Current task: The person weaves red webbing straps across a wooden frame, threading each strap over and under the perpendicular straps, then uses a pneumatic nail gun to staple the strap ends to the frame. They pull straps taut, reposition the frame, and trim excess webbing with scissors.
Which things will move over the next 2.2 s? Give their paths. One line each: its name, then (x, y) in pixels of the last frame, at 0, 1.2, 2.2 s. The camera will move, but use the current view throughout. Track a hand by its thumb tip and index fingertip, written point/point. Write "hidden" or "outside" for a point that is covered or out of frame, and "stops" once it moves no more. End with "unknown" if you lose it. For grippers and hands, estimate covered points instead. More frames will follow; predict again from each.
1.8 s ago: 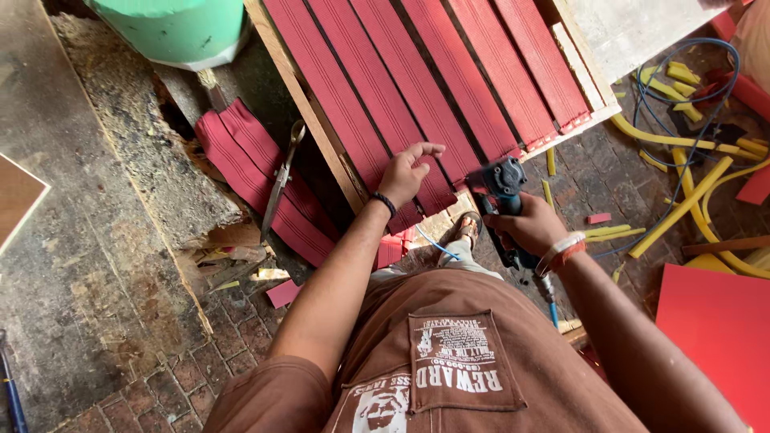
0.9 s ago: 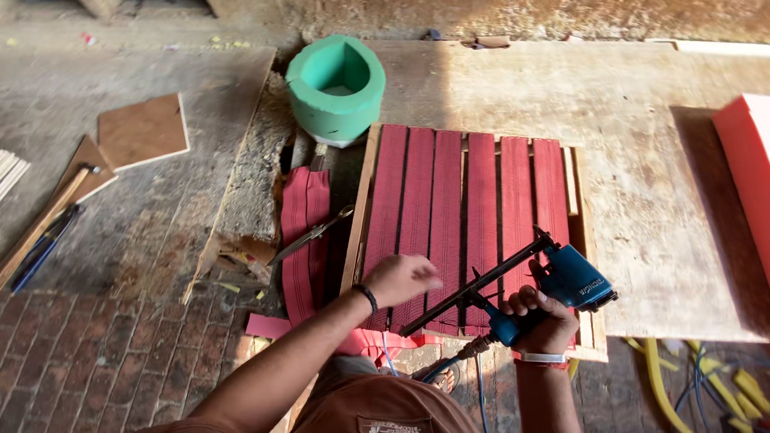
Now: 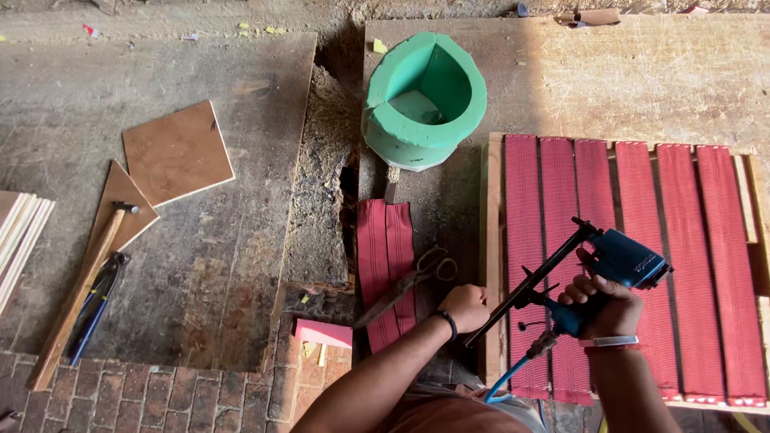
blue pneumatic staple gun: (590, 279) (559, 294) (554, 270)
left hand: (484, 307)/(484, 308) (430, 121)/(429, 121) (465, 133)/(450, 126)
right hand: (599, 281)/(579, 253) (568, 287)/(560, 289) (566, 255)/(554, 258)

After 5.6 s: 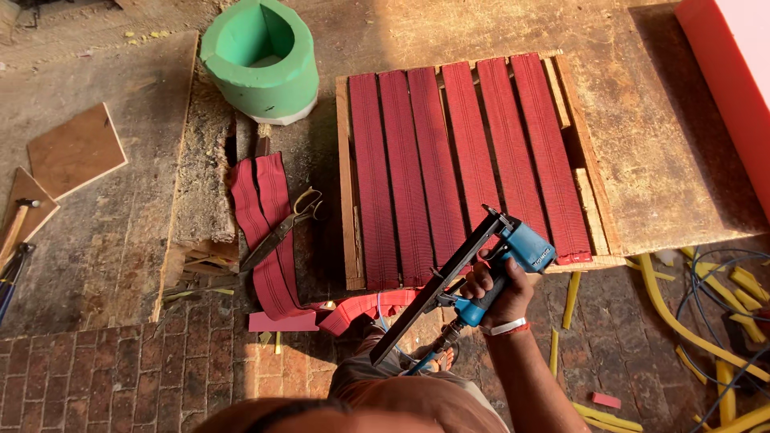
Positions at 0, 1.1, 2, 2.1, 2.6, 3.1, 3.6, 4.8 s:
blue pneumatic staple gun: (493, 267) (504, 272) (506, 312) (499, 308) (476, 307) (470, 315) (453, 308) (423, 310)
right hand: (513, 260)/(483, 255) (516, 266)/(489, 255) (490, 318)/(501, 324) (483, 317)/(493, 323) (469, 317)/(477, 324) (458, 327)/(467, 335) (446, 322)/(454, 331) (418, 312)/(424, 321)

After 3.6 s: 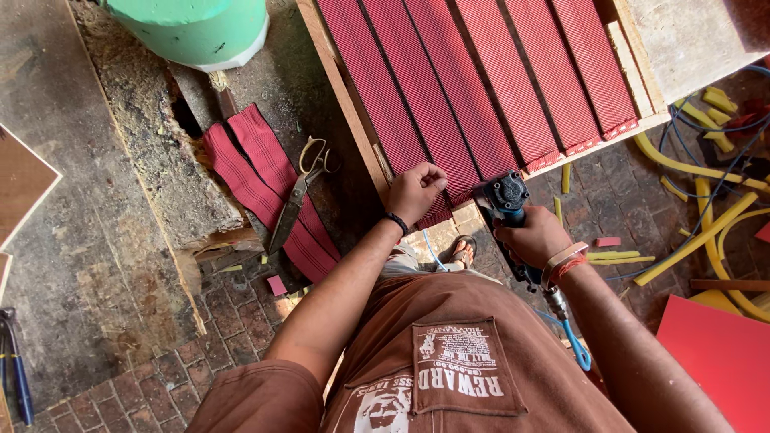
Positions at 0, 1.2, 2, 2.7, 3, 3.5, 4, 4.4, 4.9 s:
blue pneumatic staple gun: (509, 219) (486, 234) (457, 239) (508, 257) (573, 237) (669, 179) (759, 76) (675, 7) outside
left hand: (447, 180)/(446, 177) (430, 200)/(415, 200) (396, 189)/(395, 186) (411, 177)/(412, 174) (445, 174)/(444, 155) (476, 201)/(459, 143) (473, 205)/(452, 146) (488, 184)/(441, 155) (511, 170)/(451, 182)
right hand: (496, 232)/(506, 238) (468, 233)/(476, 238) (450, 242)/(460, 254) (490, 252)/(500, 259) (540, 237)/(552, 244) (627, 191)/(629, 173) (718, 111)/(695, 71) (643, 44)/(627, 8) (529, 63)/(516, 31)

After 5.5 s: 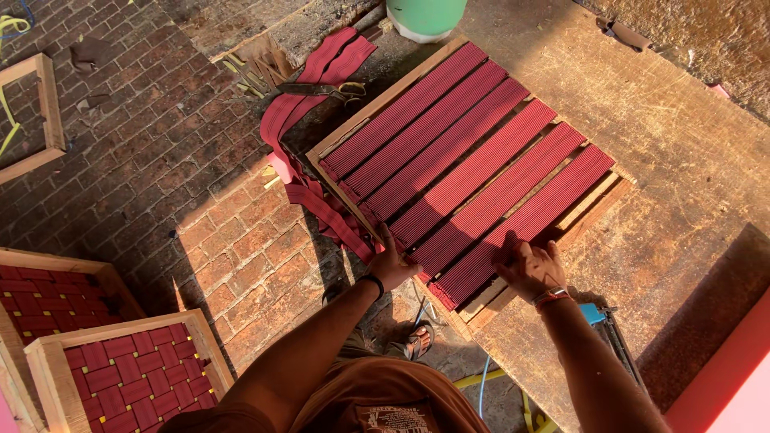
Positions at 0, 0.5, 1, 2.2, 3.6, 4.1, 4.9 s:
wooden frame with red webbing: (469, 176) (467, 178) (518, 184) (492, 192) (464, 177) stops
long red webbing strap: (289, 99) (289, 99) (289, 99) (289, 99) (311, 84) (318, 92) (315, 101)
large brass-handled scissors: (322, 90) (322, 90) (322, 90) (322, 90) (334, 110) (356, 103) (354, 100)
left hand: (422, 265)/(382, 218) (421, 265)/(381, 219) (399, 189)/(377, 162) (372, 186)/(365, 166) (329, 97)/(326, 91) (351, 101)/(346, 93) (346, 123)/(353, 94)
right hand: (499, 267)/(518, 253) (530, 282)/(520, 251) (473, 293)/(493, 276) (395, 261)/(410, 258) (358, 141)/(375, 131) (373, 140)/(397, 150) (374, 139)/(397, 154)

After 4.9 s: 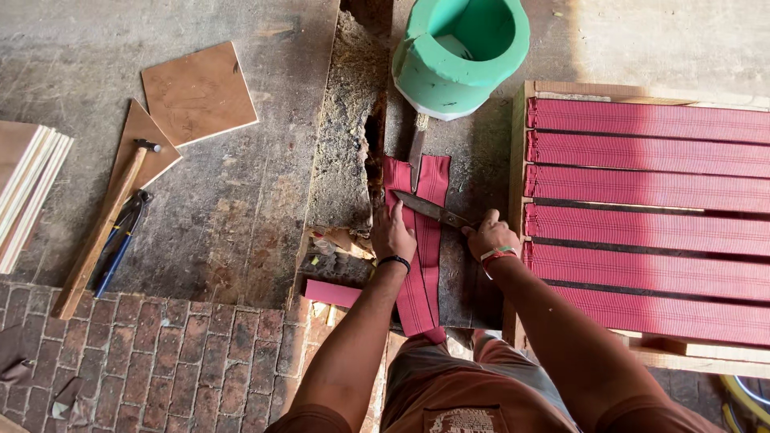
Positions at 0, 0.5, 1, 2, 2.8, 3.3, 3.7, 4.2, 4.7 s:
long red webbing strap: (403, 247) (391, 253) (425, 354) (580, 397) outside outside outside (763, 426) (766, 376)
left hand: (411, 229)/(397, 198) (398, 245)/(367, 223) (396, 309)/(370, 286) (403, 264)/(430, 254) (669, 406)/(686, 405) outside/(569, 423) outside/(670, 407) (652, 360)/(645, 341) (693, 331)/(696, 317)
right hand: (464, 227)/(494, 222) (474, 246)/(492, 225) (530, 343)/(527, 333) (689, 396)/(679, 399) outside outside outside/(708, 385) (724, 403)/(714, 374) (729, 365)/(722, 346)

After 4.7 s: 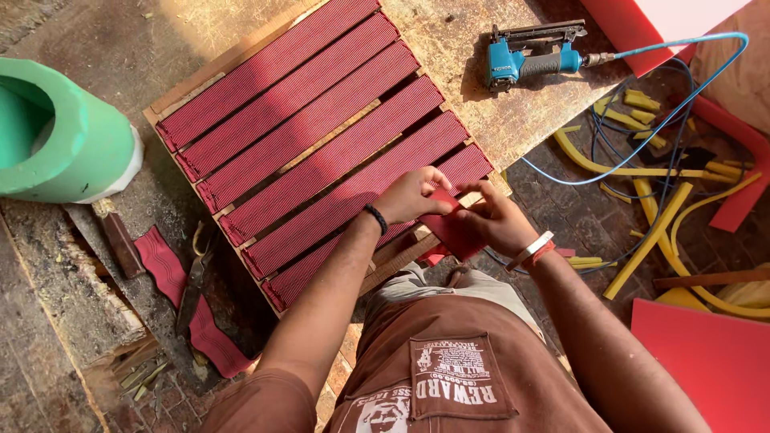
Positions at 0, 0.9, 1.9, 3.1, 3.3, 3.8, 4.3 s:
long red webbing strap: (455, 226) (469, 203) (410, 136) (406, 111) (433, 153) (431, 159) (398, 104)
left hand: (443, 201)/(443, 187) (463, 171)/(455, 171) (382, 109)/(386, 107) (354, 58)/(357, 66) (355, 75)/(359, 79) (357, 85)/(368, 80) (318, 11)/(316, 9)
right hand: (464, 217)/(460, 202) (467, 189)/(484, 177) (403, 182)/(406, 146) (368, 126)/(372, 82) (372, 127)/(377, 91) (362, 115)/(379, 100) (401, 73)/(396, 69)

